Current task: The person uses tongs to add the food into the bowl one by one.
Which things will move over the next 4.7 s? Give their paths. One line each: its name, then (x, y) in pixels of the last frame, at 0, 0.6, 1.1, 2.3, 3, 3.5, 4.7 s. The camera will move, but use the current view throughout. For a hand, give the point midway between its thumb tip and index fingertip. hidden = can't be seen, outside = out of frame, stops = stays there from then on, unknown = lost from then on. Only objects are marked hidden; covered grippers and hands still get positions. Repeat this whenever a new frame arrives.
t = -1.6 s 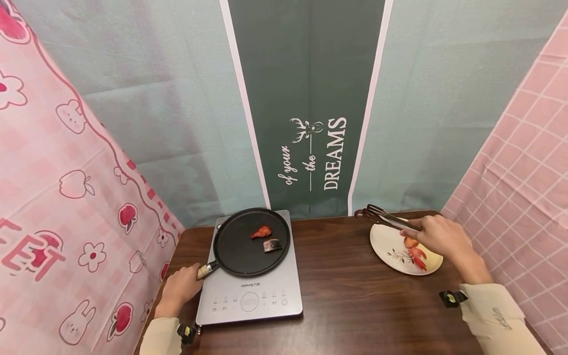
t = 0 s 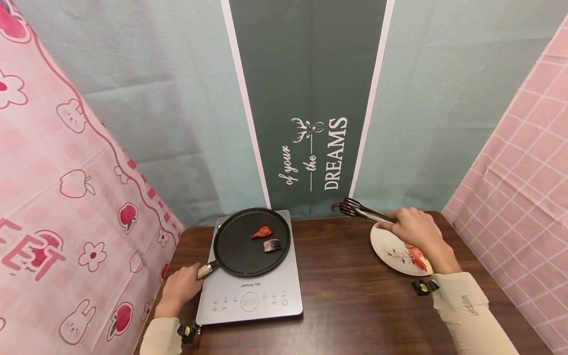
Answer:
metal tongs: (372, 214) (362, 213) (356, 212) (336, 214) (324, 213) (315, 214) (296, 222)
dark red curled octopus tentacle: (341, 206) (332, 205) (325, 205) (306, 208) (295, 208) (287, 209) (268, 217)
right hand: (385, 224) (378, 225) (372, 223) (351, 219) (340, 219) (330, 220) (312, 228)

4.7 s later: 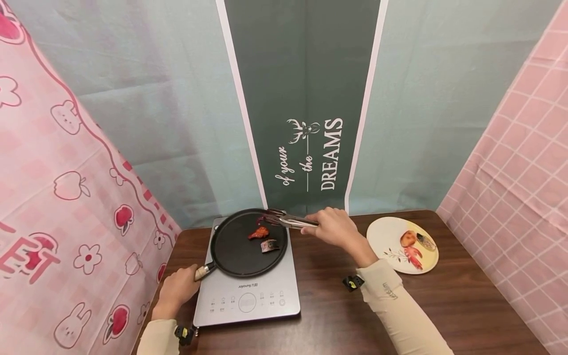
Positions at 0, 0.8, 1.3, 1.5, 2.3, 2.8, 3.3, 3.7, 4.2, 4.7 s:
metal tongs: (293, 222) (281, 232) (275, 241) (273, 243) (271, 252) (271, 253) (271, 252) (271, 252) (272, 252) (276, 248)
dark red curled octopus tentacle: (264, 218) (253, 230) (248, 241) (246, 244) (246, 254) stops
right hand: (308, 228) (296, 239) (290, 246) (288, 248) (286, 255) (286, 256) (286, 257) (286, 258) (285, 257) (289, 253)

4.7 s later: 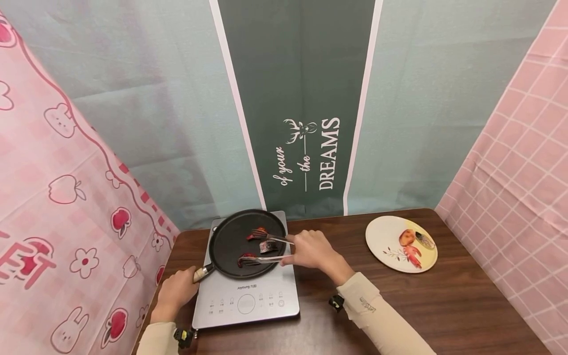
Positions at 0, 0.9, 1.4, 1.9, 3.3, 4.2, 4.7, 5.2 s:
metal tongs: (274, 248) (288, 243) (295, 240) (305, 236) (332, 233) (345, 231) (354, 230) (363, 231)
right hand: (288, 254) (302, 247) (309, 244) (320, 242) (347, 239) (361, 238) (368, 240) (376, 239)

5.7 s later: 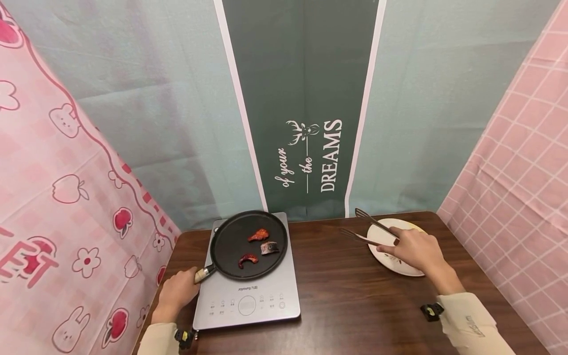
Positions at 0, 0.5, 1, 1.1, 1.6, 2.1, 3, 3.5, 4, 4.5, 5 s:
metal tongs: (376, 234) (389, 232) (400, 234) (401, 234) (410, 236) (415, 240) (425, 245) (427, 248) (428, 250) (425, 250) (422, 250)
right hand: (390, 242) (404, 244) (414, 242) (417, 243) (428, 245) (434, 248) (448, 254) (453, 263) (452, 264) (441, 257) (439, 259)

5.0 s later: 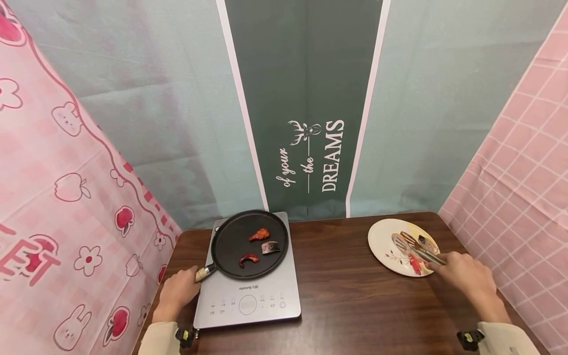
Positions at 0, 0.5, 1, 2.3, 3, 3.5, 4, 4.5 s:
metal tongs: (423, 251) (423, 252) (423, 253) (423, 245) (420, 243) (417, 239) (411, 235) (405, 232)
orange-brown chicken wing piece: (404, 241) (403, 241) (404, 242) (402, 233) (398, 230) (394, 227) (387, 223) (383, 220)
right hand: (440, 261) (440, 262) (442, 264) (442, 257) (438, 254) (434, 252) (428, 247) (422, 244)

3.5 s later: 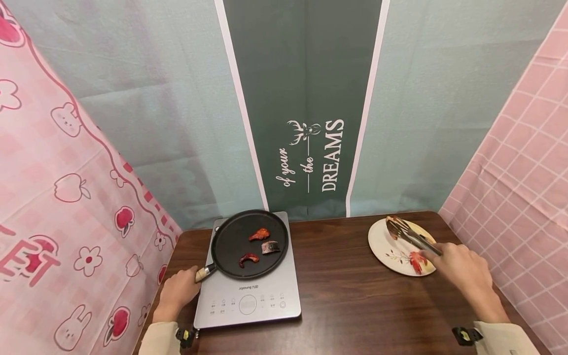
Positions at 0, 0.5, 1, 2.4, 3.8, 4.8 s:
metal tongs: (417, 239) (411, 235) (405, 232) (377, 220) (348, 212) (331, 213)
orange-brown chicken wing piece: (394, 227) (387, 223) (382, 220) (355, 209) (325, 202) (310, 204)
right hand: (435, 252) (428, 247) (422, 244) (390, 231) (366, 228) (349, 227)

